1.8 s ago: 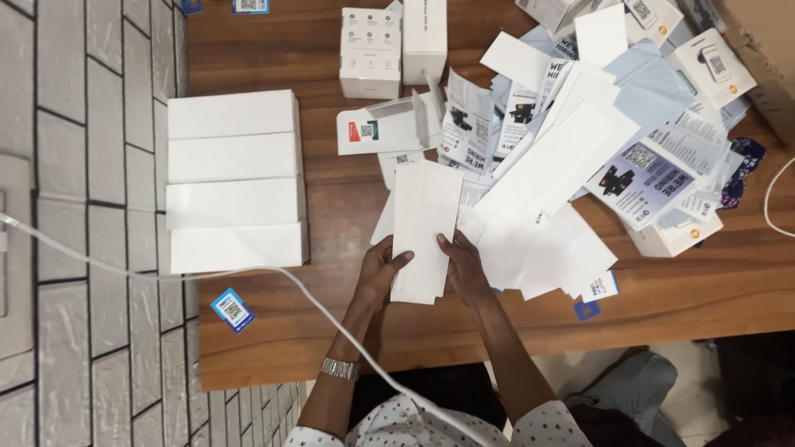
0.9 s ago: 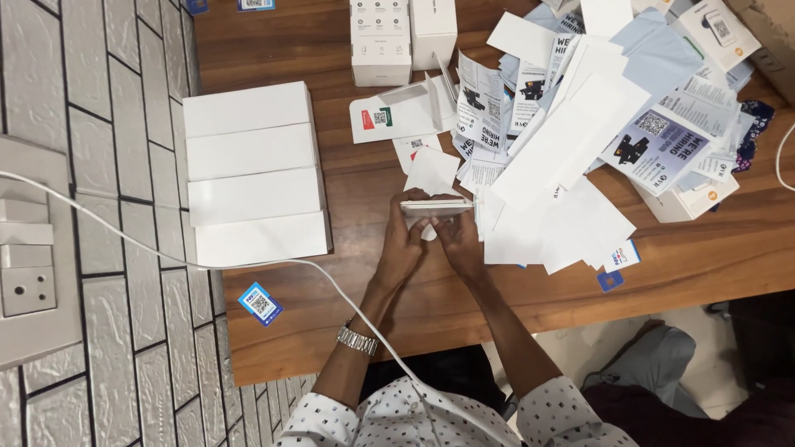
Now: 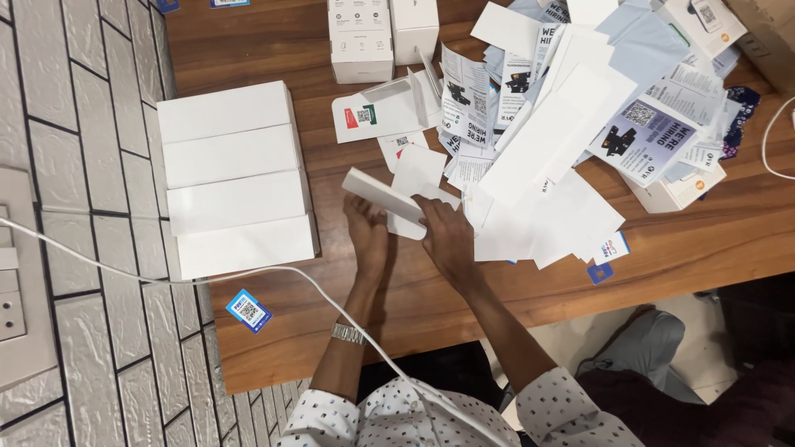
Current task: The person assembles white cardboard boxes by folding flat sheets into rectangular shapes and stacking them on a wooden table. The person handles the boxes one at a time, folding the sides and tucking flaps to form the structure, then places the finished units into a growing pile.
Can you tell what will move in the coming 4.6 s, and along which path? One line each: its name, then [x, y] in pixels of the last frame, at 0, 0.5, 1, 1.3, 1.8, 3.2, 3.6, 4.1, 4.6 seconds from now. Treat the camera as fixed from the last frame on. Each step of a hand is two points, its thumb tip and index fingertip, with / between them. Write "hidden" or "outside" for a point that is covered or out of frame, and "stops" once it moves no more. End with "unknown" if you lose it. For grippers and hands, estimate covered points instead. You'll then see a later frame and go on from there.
bundle of flat white cards: [386, 199] [392, 206] [401, 213] [408, 218] [359, 232] [247, 252] [248, 249] [249, 252] [237, 252]
left hand: [382, 214]/[353, 193] [358, 207]/[354, 176] [359, 206]/[365, 194] [354, 215]/[362, 202] [302, 258]/[287, 229] [251, 283]/[230, 259] [255, 281]/[236, 257] [267, 275]/[253, 255] [342, 269]/[327, 257]
right hand: [429, 225]/[418, 199] [433, 233]/[415, 204] [461, 249]/[441, 216] [468, 239]/[450, 210] [406, 231]/[403, 206] [291, 249]/[316, 218] [290, 261]/[309, 216] [305, 262]/[316, 215] [396, 248]/[395, 219]

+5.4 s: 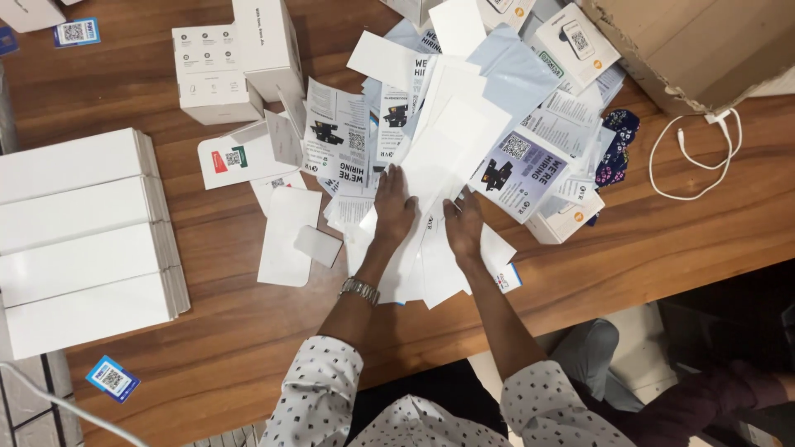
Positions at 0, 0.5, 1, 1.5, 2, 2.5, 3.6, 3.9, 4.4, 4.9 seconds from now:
bundle of flat white cards: [445, 151] [449, 151] [442, 176] [352, 206] [276, 244] [279, 254] [271, 248] [263, 254] [257, 243] [134, 185]
left hand: [411, 197]/[395, 165] [429, 196]/[411, 170] [420, 216]/[407, 189] [335, 228]/[327, 209] [199, 263]/[157, 219] [218, 257]/[195, 218] [190, 259]/[188, 235] [185, 258]/[182, 243] [154, 258]/[149, 233] outside
right hand: [446, 201]/[461, 182] [447, 195]/[465, 184] [438, 211]/[442, 202] [340, 253]/[358, 218] [288, 278]/[277, 260] [280, 276]/[271, 258] [304, 264]/[304, 251] [301, 268]/[295, 246] [292, 265]/[288, 228] [174, 200]/[152, 161]

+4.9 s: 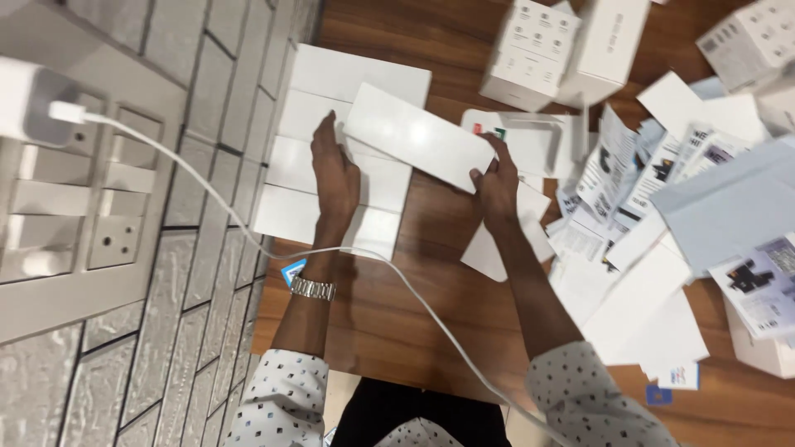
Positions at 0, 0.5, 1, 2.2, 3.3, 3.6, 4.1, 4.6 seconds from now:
bundle of flat white cards: [420, 138] [353, 128] [343, 121] [351, 136] stops
bundle of flat white cards: [636, 288] [636, 288] [636, 288] [621, 296] [606, 305] [580, 286] [595, 284] [594, 264]
light blue plastic sleeve: [739, 205] [739, 205] [739, 205] [739, 205] [739, 205] [739, 205] [721, 202] outside
left hand: [338, 154]/[332, 114] [365, 157]/[347, 125] [361, 154]/[345, 125] [531, 245]/[544, 219] [611, 320]/[610, 295] [613, 301]/[595, 281] [623, 300]/[608, 281] [628, 281]/[614, 266]
right hand: [475, 176]/[479, 134] [418, 147]/[439, 116] [400, 154]/[411, 120] [635, 318]/[675, 318] [662, 318]/[657, 310] [660, 302]/[657, 290] [722, 259]/[718, 268] outside

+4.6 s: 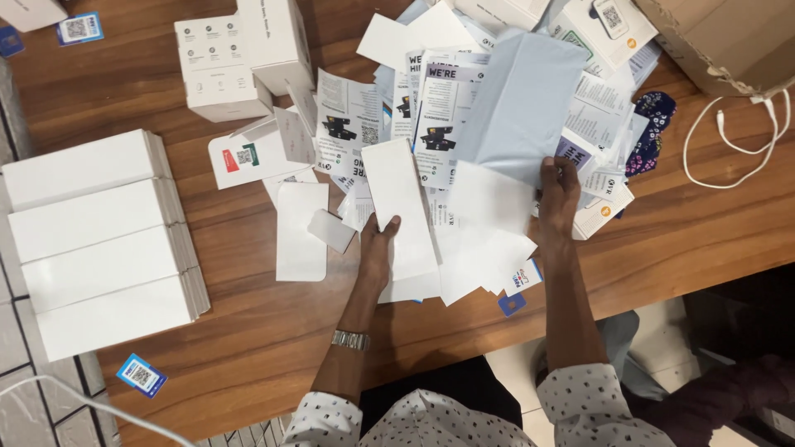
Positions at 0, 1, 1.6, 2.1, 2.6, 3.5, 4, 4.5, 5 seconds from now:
bundle of flat white cards: [400, 209] [361, 231] [331, 243] [338, 236] [373, 180] [373, 143] [370, 161] [361, 208] [360, 226]
light blue plastic sleeve: [522, 109] [487, 150] [396, 199] [385, 206] stops
single white card: [386, 42] [386, 42] [386, 42] [386, 42] [386, 42] [416, 46] [475, 66] [412, 213] hidden
white paper sheet: [487, 211] [428, 172] [470, 155] [448, 168] stops
left hand: [399, 220]/[394, 209] [364, 239]/[359, 229] [341, 251]/[335, 240] [347, 244]/[340, 233] [379, 198]/[372, 188] [379, 163]/[376, 156] [379, 175]/[371, 163] [358, 198]/[362, 192] [365, 221]/[360, 208]
right hand: [554, 161]/[543, 161] [496, 215]/[501, 196] [423, 239]/[439, 219] [432, 224]/[443, 198] [425, 118]/[432, 78] [427, 90]/[455, 57] [522, 66]/[530, 51] [424, 223]/[431, 216] [382, 244]/[396, 203]

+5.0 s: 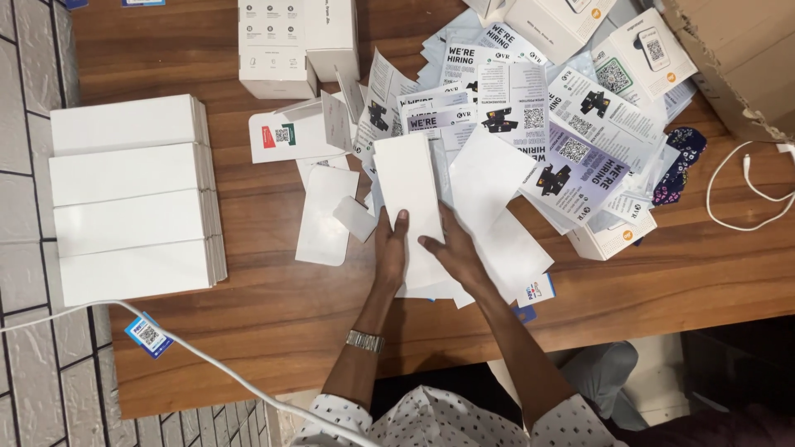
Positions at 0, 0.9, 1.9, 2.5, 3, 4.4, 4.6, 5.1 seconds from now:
bundle of flat white cards: [411, 211] [413, 212] [432, 222] [414, 216] [412, 215] [387, 233] [352, 234] [252, 221]
white hiring flyer: [602, 114] [602, 114] [602, 114] [602, 114] [592, 113] [575, 114] stops
white hiring flyer: [512, 112] [512, 112] [512, 112] [512, 112] [487, 70] [490, 138] stops
white paper sheet: [487, 178] [487, 178] [487, 178] [499, 172] hidden [403, 119] stops
left hand: [406, 211]/[399, 199] [365, 216]/[365, 202] [384, 207]/[372, 190] [424, 217]/[415, 203] [425, 213]/[419, 204] [393, 238]/[384, 223] [349, 241]/[341, 227] [178, 240]/[183, 224]
right hand: [420, 235]/[437, 197] [483, 227]/[471, 204] [476, 248]/[480, 227] [525, 184]/[526, 189] [464, 130]/[477, 127] [435, 268]/[436, 250] [397, 274]/[403, 252] [293, 251]/[307, 223]

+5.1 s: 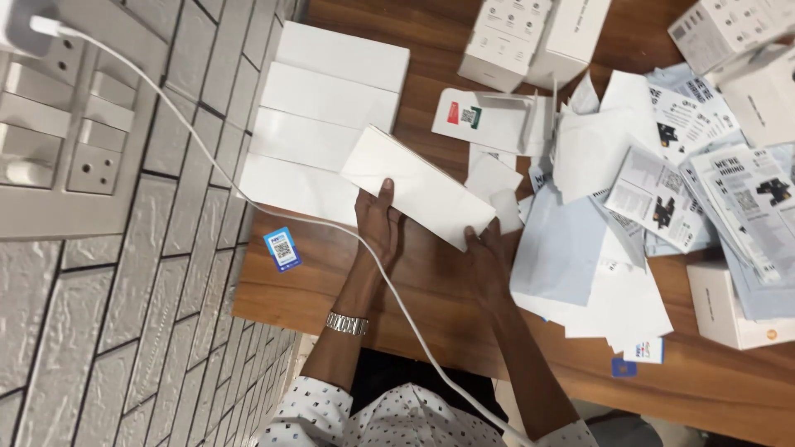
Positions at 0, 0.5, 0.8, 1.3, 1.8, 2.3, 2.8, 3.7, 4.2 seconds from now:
bundle of flat white cards: [417, 187] [400, 55] [363, 49] [333, 41] [351, 48] stops
white cardboard insert with QR code: [493, 186] [493, 186] [493, 186] [493, 186] [493, 186] [491, 207] [490, 221] [465, 196] [414, 46]
left hand: [389, 181]/[387, 168] [358, 112]/[350, 90] [368, 94]/[348, 64] [359, 92]/[344, 62] [366, 96]/[354, 66] [417, 166]/[421, 137] [469, 249]/[465, 202] [445, 206]/[435, 195] [372, 106]/[368, 88]
right hand: [468, 230]/[483, 210] [458, 92]/[479, 66] [441, 79]/[457, 54] [392, 71]/[413, 50] [433, 138]/[440, 120] [479, 222]/[519, 170] [491, 204]/[523, 177] [490, 246]/[490, 228] [446, 95]/[484, 57]

